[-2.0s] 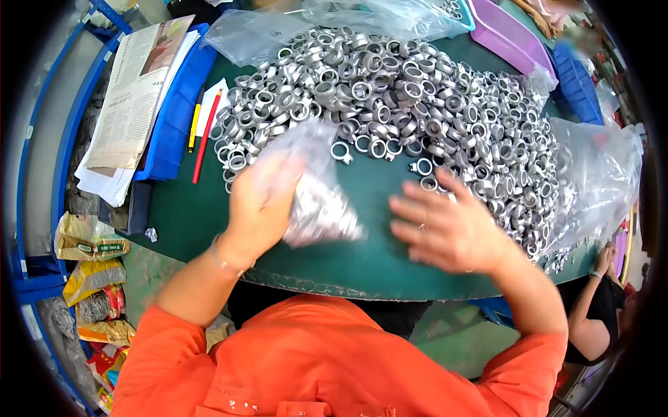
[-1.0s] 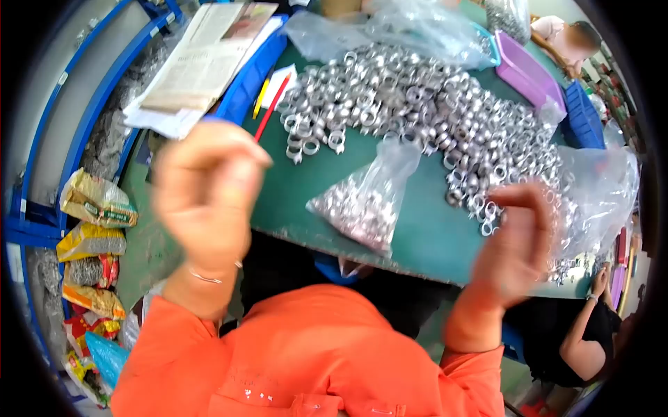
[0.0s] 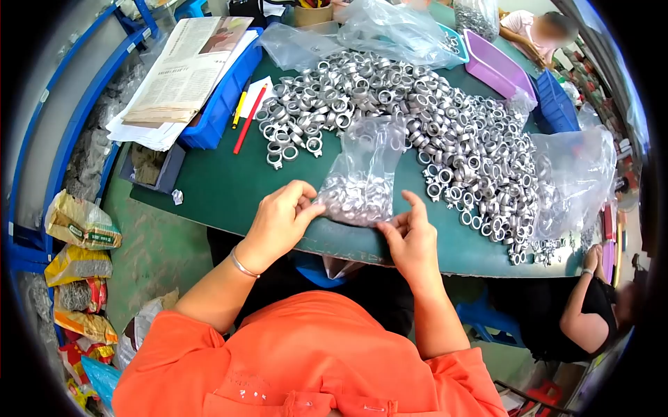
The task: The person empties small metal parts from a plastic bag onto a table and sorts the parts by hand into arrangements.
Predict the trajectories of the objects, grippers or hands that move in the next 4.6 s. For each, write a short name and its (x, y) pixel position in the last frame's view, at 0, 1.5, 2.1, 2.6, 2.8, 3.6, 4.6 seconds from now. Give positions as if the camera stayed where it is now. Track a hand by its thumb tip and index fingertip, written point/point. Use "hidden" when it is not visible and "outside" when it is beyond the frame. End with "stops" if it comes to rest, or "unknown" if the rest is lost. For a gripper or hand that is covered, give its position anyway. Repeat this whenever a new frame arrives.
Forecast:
small clear plastic bag: (362, 175) (403, 196) (474, 129) (473, 116) stops
heap of small leaf-shaped metal parts: (355, 199) (356, 182) (364, 188) stops
left hand: (319, 206)/(311, 199) (344, 235)/(329, 186) (338, 226)/(334, 195) (332, 219)/(333, 198) (331, 217)/(334, 199) (300, 212)/(302, 202) (306, 223)/(302, 215)
right hand: (381, 223)/(400, 195) (413, 199)/(414, 194) (482, 167)/(503, 164) (388, 240)/(382, 228) (403, 242)/(401, 232) (403, 240)/(402, 230) (360, 223)/(358, 216)

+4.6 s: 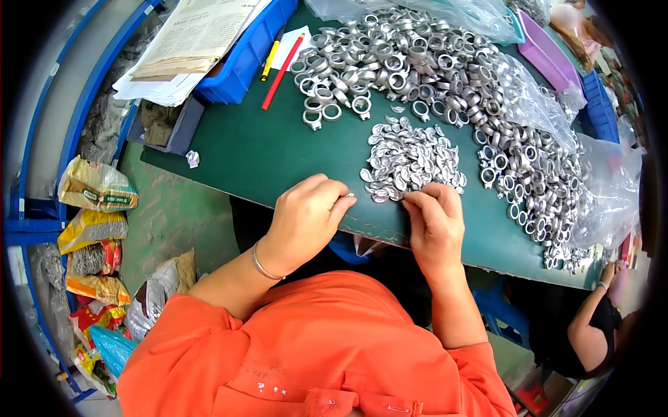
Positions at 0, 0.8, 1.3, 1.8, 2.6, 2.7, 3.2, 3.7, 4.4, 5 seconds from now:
small leaf-shaped metal part: hidden hidden hidden hidden (382, 206) (387, 210) (414, 227) stops
left hand: (346, 198)/(343, 188) (344, 196)/(346, 189) (344, 208)/(352, 196) (353, 219)/(353, 203) (326, 178)/(327, 172) stops
right hand: (408, 203)/(409, 196) (405, 229)/(406, 222) (407, 228)/(400, 214) (354, 219)/(359, 210) (377, 214)/(379, 198) (380, 210)/(380, 198) (443, 218)/(443, 206) (481, 226)/(481, 217) (441, 235)/(446, 225) (455, 230)/(457, 226)

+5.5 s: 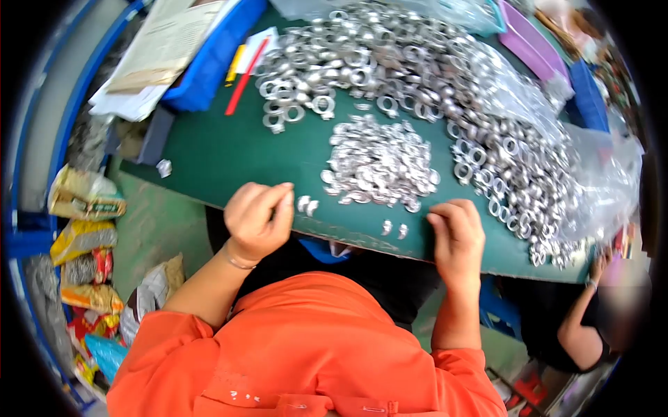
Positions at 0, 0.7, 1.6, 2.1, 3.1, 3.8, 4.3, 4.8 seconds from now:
small leaf-shaped metal part: hidden (331, 226) (293, 201) stops
left hand: (284, 188)/(288, 184) (320, 226)/(322, 219) (279, 174)/(282, 168) (272, 170)/(273, 165) (276, 171)/(277, 166) stops
right hand: (432, 217)/(435, 212) (337, 230)/(338, 218) (376, 239)/(365, 223) (420, 216)/(425, 204) (410, 225)/(415, 216) (429, 232)/(428, 225) (424, 216)/(426, 207) (424, 216)/(429, 209)

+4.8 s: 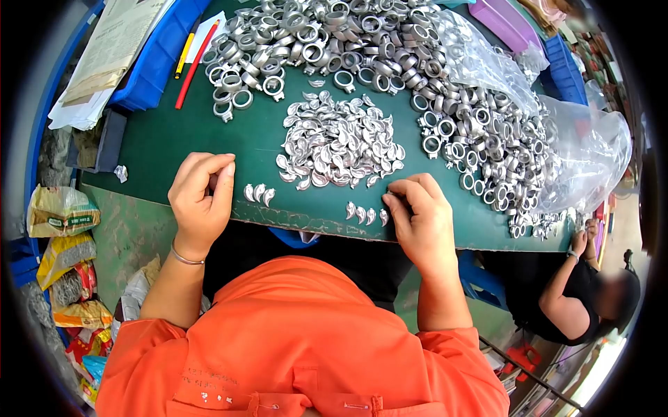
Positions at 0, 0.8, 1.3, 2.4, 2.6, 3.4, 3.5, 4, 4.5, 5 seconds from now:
left hand: (229, 163)/(230, 157) (228, 164)/(229, 157) (228, 165)/(230, 157) (230, 164)/(230, 157) (229, 163)/(230, 158) (230, 164)/(231, 156) (229, 164)/(230, 157) (228, 165)/(229, 157) (226, 167)/(226, 161) (271, 218)/(271, 187)
right hand: (391, 195)/(397, 188) (384, 191)/(386, 181) (392, 210)/(390, 199) (414, 208)/(405, 196) (406, 205)/(398, 194) (375, 208)/(374, 196) (367, 204)/(366, 194) (377, 195)/(384, 187) (384, 195)/(379, 190) (306, 216)/(301, 208)

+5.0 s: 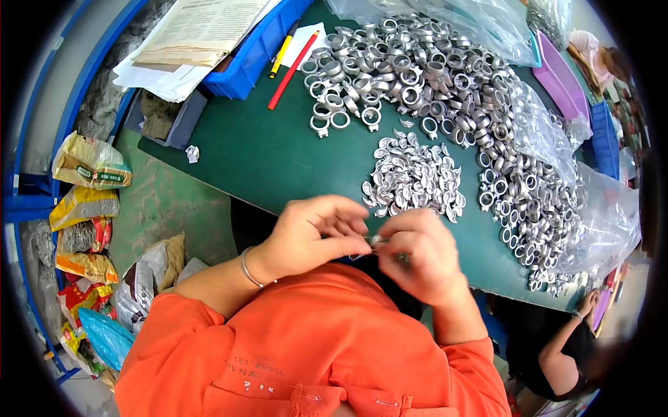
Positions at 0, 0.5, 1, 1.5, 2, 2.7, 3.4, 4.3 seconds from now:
small leaf-shaped metal part: (376, 242) (349, 221) (325, 203) (317, 207) stops
left hand: (353, 237)/(359, 211) (321, 208)/(324, 204) (319, 197)/(316, 197) (301, 170)/(299, 168) (294, 171)/(292, 169) (296, 174)/(292, 173) (293, 171)/(293, 167) (296, 171)/(296, 169)
right hand: (386, 242)/(391, 237) (386, 231)/(380, 218) (392, 214)/(393, 208) (376, 235)/(375, 224) (379, 196)/(371, 190) (391, 225)/(386, 213) (391, 238)/(392, 227) (427, 228)/(430, 221)

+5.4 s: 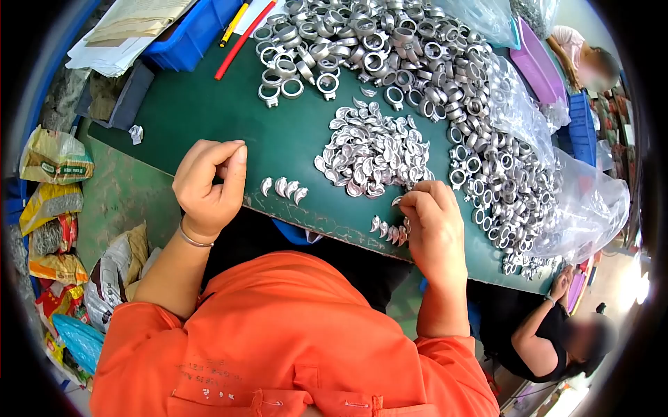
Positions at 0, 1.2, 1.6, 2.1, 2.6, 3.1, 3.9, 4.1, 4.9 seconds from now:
right hand: (406, 208)/(403, 199) (408, 228)/(414, 221) (424, 205)/(426, 200) (392, 206)/(397, 201) (310, 214)/(309, 206) (321, 170)/(322, 162) (341, 226)/(342, 220) (343, 220)/(342, 211) (413, 219)/(418, 210)

